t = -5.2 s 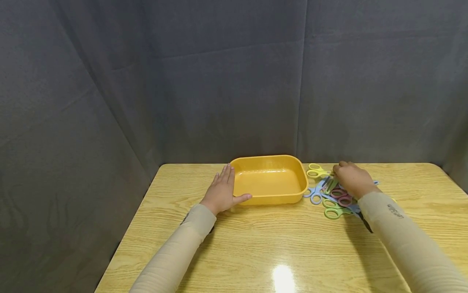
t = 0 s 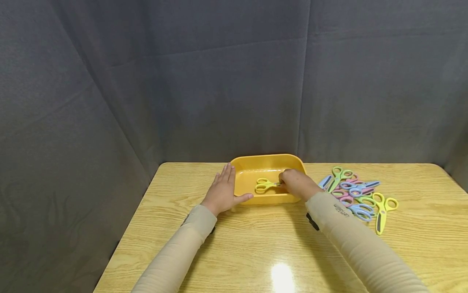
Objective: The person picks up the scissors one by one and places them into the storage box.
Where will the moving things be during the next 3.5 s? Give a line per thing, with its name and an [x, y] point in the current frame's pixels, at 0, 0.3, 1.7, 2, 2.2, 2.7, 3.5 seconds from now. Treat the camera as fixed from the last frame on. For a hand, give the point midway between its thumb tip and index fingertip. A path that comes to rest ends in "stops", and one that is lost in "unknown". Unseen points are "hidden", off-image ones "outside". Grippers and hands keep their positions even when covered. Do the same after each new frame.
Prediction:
right hand: [279, 184] [279, 185] [279, 185] [279, 185] [279, 184] [279, 176] [287, 171]

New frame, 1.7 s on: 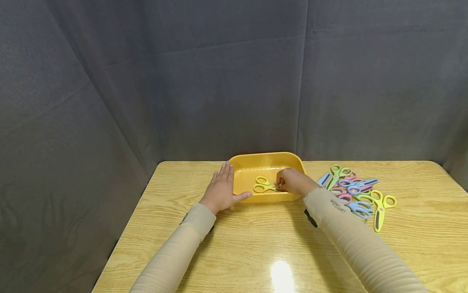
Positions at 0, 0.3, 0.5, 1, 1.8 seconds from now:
right hand: [278, 184] [278, 183] [278, 183] [278, 175] [286, 170]

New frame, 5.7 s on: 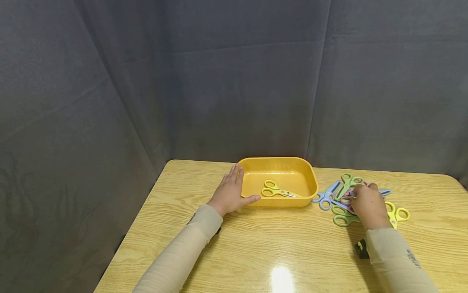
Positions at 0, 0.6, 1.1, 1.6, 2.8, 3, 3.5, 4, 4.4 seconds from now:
light blue scissors: [373, 193] [371, 193] [374, 194] [370, 187] [369, 172] [368, 177] [359, 176] [350, 173] [345, 167]
right hand: [347, 194] [348, 196] [357, 193] [360, 187] [367, 171] [367, 169] [364, 165] [361, 162] [357, 158]

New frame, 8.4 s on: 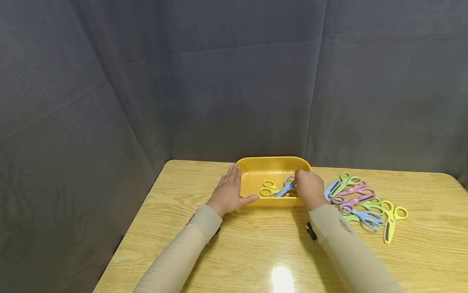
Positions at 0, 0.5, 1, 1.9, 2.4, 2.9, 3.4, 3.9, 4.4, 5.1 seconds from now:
right hand: [296, 181] [296, 181] [295, 182] [295, 181] [295, 177] [294, 176] [292, 181] [304, 185] [314, 186] [327, 194]

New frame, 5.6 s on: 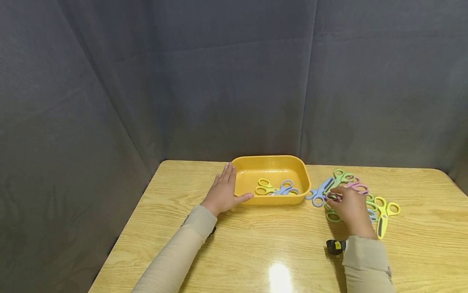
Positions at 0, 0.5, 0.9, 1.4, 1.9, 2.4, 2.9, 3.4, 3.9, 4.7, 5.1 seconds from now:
pink scissors: [349, 197] [348, 198] [347, 197] [348, 197] [350, 197] [349, 197] [349, 196] [349, 194] [348, 191] [338, 182] [335, 180]
right hand: [324, 193] [324, 194] [324, 193] [324, 194] [326, 192] [324, 193] [325, 191] [325, 189] [323, 186] [312, 180] [310, 179]

